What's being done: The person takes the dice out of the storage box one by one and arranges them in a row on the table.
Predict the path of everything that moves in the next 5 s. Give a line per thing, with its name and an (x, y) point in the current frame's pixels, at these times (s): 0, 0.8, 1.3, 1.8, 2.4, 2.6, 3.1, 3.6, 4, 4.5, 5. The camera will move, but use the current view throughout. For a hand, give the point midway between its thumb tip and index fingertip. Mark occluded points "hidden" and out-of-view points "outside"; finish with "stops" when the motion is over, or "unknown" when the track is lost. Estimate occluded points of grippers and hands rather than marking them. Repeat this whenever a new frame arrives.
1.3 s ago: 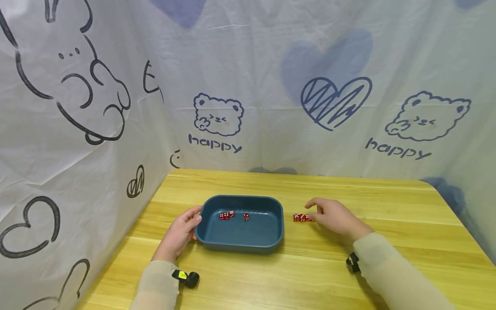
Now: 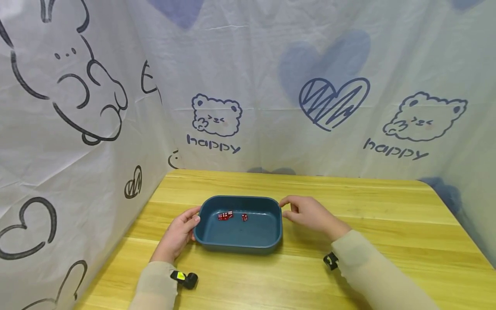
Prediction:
right hand: (277, 208) (265, 209) (259, 209) (254, 209) (248, 208) (246, 210) (240, 211) (240, 211) (241, 213) (242, 220) (239, 225)

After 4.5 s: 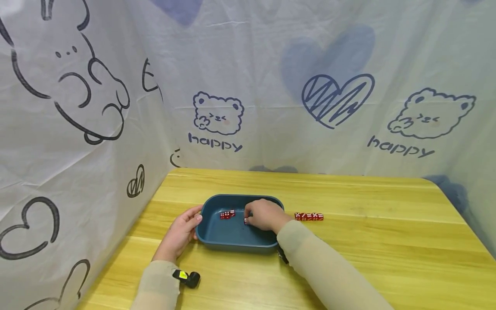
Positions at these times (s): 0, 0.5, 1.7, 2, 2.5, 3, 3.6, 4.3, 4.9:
red die with white pips: (246, 220) (243, 225) (278, 201) (294, 204) (313, 204) (325, 207) (328, 213) stops
right hand: (244, 218) (241, 224) (273, 199) (287, 202) (305, 202) (318, 205) (320, 210) (318, 214) (316, 214)

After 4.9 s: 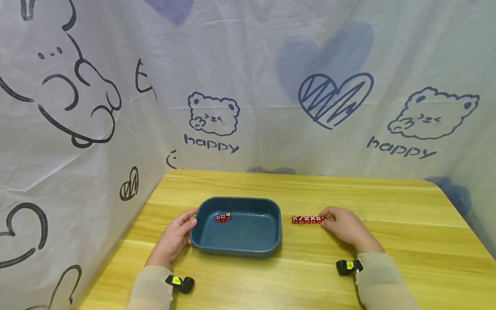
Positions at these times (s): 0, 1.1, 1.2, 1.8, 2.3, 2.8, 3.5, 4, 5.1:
right hand: (314, 216) (313, 212) (312, 211) (301, 213) (290, 214) (281, 213) (257, 211) (245, 215) (228, 208)

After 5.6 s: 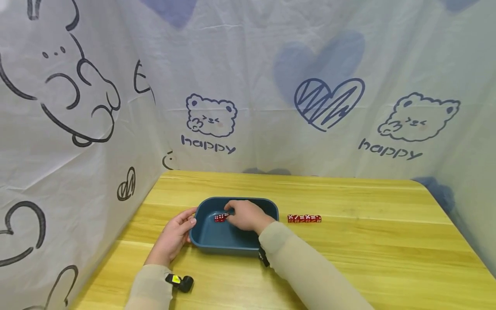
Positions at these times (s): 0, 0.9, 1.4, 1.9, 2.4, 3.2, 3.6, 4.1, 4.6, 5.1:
red die with white pips: (227, 215) (228, 227) (229, 230) (227, 230) (224, 217) (247, 208) (262, 206) (280, 206) (301, 205) (315, 206)
right hand: (226, 210) (229, 223) (228, 228) (225, 226) (222, 214) (244, 206) (258, 203) (275, 203) (294, 203) (308, 203)

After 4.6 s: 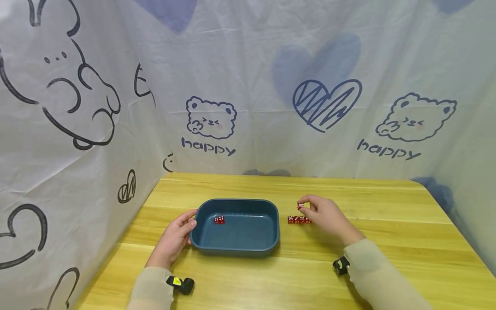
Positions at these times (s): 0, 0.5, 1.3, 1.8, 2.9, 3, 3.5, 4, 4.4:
red die with white pips: (301, 206) (314, 207) (325, 215) (325, 218) stops
right hand: (294, 204) (307, 204) (317, 212) (317, 214) (316, 216) (316, 215) (313, 214) (308, 213) (302, 211)

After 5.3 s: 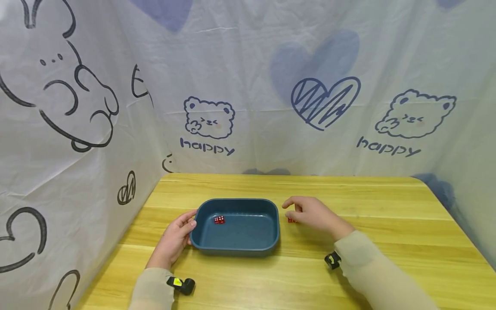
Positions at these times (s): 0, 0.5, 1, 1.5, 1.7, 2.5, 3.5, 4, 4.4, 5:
red die with white pips: (222, 220) (222, 220) (222, 220) (222, 220) (222, 220) (222, 220) (219, 229) (219, 238) (220, 241) (221, 242)
right hand: (280, 208) (259, 208) (241, 211) (228, 214) (226, 211) (220, 212) (220, 226) (219, 237) stops

